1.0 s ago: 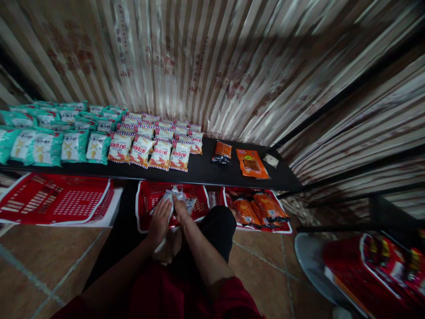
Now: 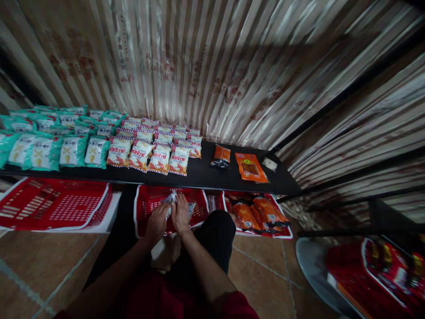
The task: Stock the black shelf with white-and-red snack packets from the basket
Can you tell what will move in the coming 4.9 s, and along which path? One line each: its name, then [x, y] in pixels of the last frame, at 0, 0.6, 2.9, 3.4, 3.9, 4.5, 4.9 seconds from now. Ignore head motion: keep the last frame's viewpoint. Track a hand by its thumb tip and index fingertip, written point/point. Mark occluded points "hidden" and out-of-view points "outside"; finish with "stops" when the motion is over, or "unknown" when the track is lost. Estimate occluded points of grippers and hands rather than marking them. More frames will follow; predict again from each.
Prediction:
white-and-red snack packet: [170, 204] [170, 209] hidden [183, 207] [191, 205] [200, 196] [201, 190]
left hand: [164, 217]/[171, 206] [167, 209]/[172, 203] unknown
right hand: [174, 204]/[175, 197] [170, 210]/[169, 202] unknown

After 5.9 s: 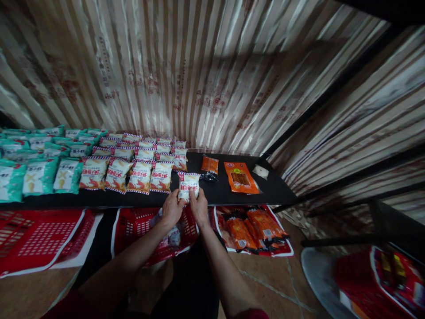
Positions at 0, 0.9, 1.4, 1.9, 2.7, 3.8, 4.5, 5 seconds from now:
white-and-red snack packet: [188, 187] [188, 177] [187, 170] [184, 168] stops
left hand: [182, 200]/[180, 190] [182, 200]/[183, 185] [182, 195]/[184, 181] [180, 191]/[183, 179] [179, 192]/[182, 178] [185, 203]/[186, 189] [172, 236]/[175, 220] [159, 241]/[160, 233]
right hand: [192, 189]/[193, 189] [190, 178]/[191, 178] [189, 171]/[190, 173] [186, 168]/[187, 169] [185, 168]/[190, 162] [193, 181]/[194, 176] [176, 218]/[171, 214] [169, 228]/[167, 223]

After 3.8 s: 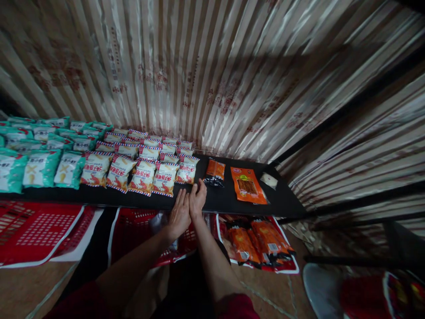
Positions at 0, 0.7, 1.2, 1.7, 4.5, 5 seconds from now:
left hand: [188, 208]/[190, 194] [172, 241]/[175, 225] [158, 243]/[159, 235] [161, 236]/[160, 227] [150, 233]/[153, 233] [155, 245]/[157, 245]
right hand: [197, 185]/[199, 180] [178, 223]/[172, 218] [169, 231]/[167, 226] [167, 225]/[167, 221] [164, 225]/[165, 227] [166, 229]/[166, 230]

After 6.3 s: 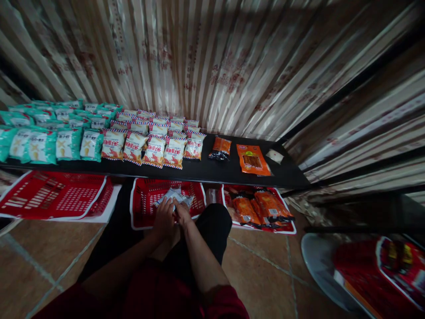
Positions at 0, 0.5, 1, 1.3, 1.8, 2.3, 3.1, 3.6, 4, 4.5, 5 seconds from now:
white-and-red snack packet: [171, 200] [173, 198] [173, 197] [171, 198] [167, 201] [167, 200] [170, 197] [174, 196] [175, 195] [182, 193] [192, 189]
left hand: [171, 215]/[175, 204] [167, 211]/[173, 200] [164, 204]/[169, 197] [165, 202]/[171, 197] [165, 199]/[170, 197] [167, 198]/[170, 195] [167, 192]/[166, 189] [171, 190]/[170, 189] [175, 189]/[173, 188] [181, 186]/[180, 185] [186, 198]/[185, 192]

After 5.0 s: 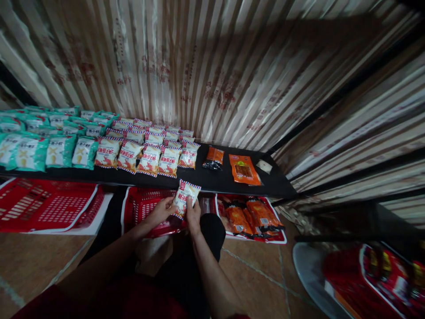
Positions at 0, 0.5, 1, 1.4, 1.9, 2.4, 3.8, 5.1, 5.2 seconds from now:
white-and-red snack packet: [185, 198] [191, 189] [194, 180] [196, 173] [196, 165] [191, 163] stops
left hand: [179, 207]/[179, 201] [183, 198]/[184, 192] [185, 189]/[184, 183] [185, 184]/[184, 176] [184, 185]/[188, 175] [182, 185]/[187, 175] [180, 186]/[186, 179] [179, 196]/[185, 190] [179, 198]/[185, 191]
right hand: [189, 197]/[187, 195] [194, 193]/[194, 188] [195, 185]/[197, 180] [198, 176]/[200, 175] [196, 170]/[199, 168] [193, 166]/[195, 164] [193, 161]/[198, 156] [195, 177]/[196, 173] [192, 182]/[192, 178]

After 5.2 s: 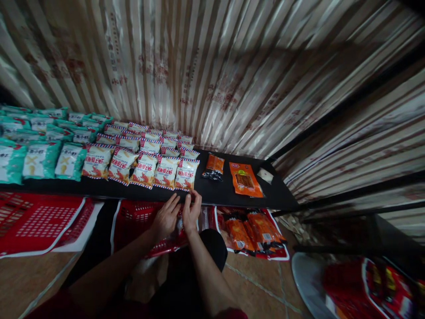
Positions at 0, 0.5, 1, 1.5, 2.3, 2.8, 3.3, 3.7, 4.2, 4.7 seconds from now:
left hand: [175, 214]/[183, 205] [178, 206]/[186, 196] [188, 146]/[193, 145] [183, 139]/[182, 143] [184, 139]/[182, 143] [186, 137]/[182, 142] unknown
right hand: [191, 197]/[191, 192] [195, 185]/[198, 179] [205, 153]/[202, 152] [196, 143]/[194, 146] [194, 141]/[197, 142] [197, 141]/[198, 141] [195, 140]/[198, 142] [195, 140]/[197, 142] [199, 149]/[198, 152] [196, 148]/[198, 151]

